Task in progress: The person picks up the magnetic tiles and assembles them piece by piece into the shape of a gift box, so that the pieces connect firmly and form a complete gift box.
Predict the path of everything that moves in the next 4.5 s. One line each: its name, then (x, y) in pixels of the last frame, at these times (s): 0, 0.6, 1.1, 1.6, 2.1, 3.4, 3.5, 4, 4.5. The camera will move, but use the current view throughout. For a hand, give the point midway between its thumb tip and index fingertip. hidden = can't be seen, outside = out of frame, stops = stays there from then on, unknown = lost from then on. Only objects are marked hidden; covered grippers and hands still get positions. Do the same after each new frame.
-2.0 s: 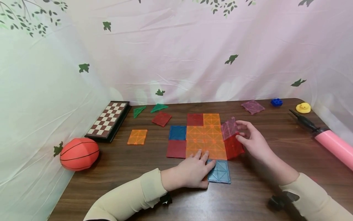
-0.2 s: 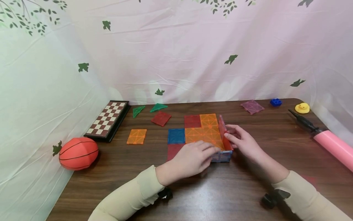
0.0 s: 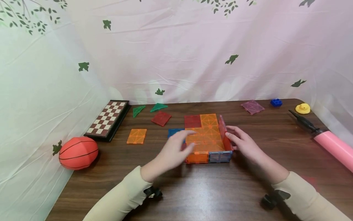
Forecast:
left hand: (199, 140) (171, 140) (171, 137) (178, 140) (182, 138) (187, 147) (185, 146) (177, 134) (172, 133)
right hand: (229, 130) (230, 131) (230, 131) (230, 131) (230, 131) (227, 116) (228, 117) (236, 132) (239, 122)

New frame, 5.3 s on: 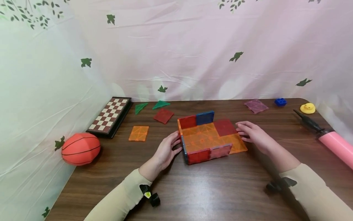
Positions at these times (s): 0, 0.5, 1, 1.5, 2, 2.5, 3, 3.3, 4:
purple square tile: (256, 106) (256, 106) (256, 106) (256, 106) (256, 106) (256, 106) (255, 105) (254, 104) (247, 102)
right hand: (241, 125) (245, 133) (244, 131) (235, 127) (231, 128) (237, 119) (255, 102) (256, 106) (250, 102)

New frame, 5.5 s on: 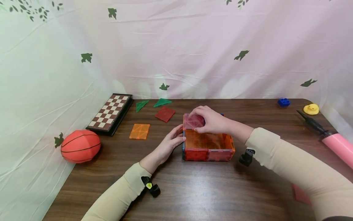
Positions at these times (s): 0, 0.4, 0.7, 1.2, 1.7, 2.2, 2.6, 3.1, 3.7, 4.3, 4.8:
red square tile: (302, 195) (302, 195) (302, 195) (302, 195) (302, 195) (302, 195) (315, 190) (278, 157) (227, 120) (216, 121) (216, 121)
right hand: (194, 124) (194, 125) (197, 120) (238, 121) (296, 160) (309, 194) (306, 196) (273, 162) (227, 125) (216, 121) (225, 115)

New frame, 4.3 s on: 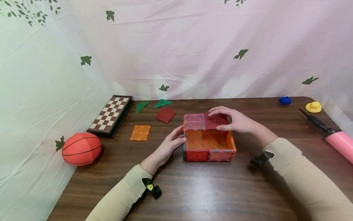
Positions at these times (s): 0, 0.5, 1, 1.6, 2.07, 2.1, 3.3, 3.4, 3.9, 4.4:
red square tile: (165, 115) (165, 115) (168, 113) (169, 110) (181, 119) (182, 121) (195, 140) stops
orange square tile: (140, 133) (140, 133) (140, 133) (140, 133) (140, 133) (140, 133) (140, 133) (140, 133) (145, 130) (151, 126)
left hand: (188, 132) (173, 120) (169, 114) (170, 111) (185, 122) (186, 123) (190, 133) (179, 127) (145, 130) (151, 126)
right hand: (216, 121) (225, 115) stops

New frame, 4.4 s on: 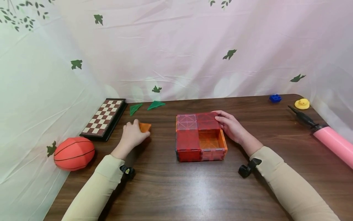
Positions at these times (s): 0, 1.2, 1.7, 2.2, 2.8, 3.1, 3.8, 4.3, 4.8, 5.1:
orange square tile: (143, 128) (215, 139) (214, 140) (212, 123) stops
left hand: (145, 128) (219, 141) (217, 142) (187, 113) (180, 120) (179, 122) (173, 144) (174, 143) (184, 134) (184, 138)
right hand: (217, 115) (217, 115) (217, 115) (220, 116) (226, 142) (225, 142) (231, 128) (233, 124) (229, 135) (227, 132)

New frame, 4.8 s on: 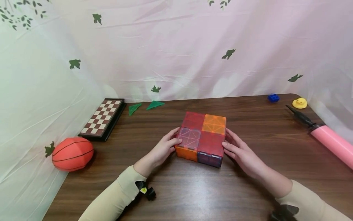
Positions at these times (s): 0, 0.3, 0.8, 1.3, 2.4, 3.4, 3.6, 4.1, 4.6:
green triangle tile: (133, 109) (133, 109) (133, 109) (137, 106) (140, 118) (174, 118) (181, 119) (191, 127) (191, 128)
left hand: (183, 133) (184, 138) (175, 130) (139, 105) (136, 116) (171, 116) (177, 118) (188, 126) (189, 126)
right hand: (228, 135) (226, 132) (225, 130) (222, 119) stops

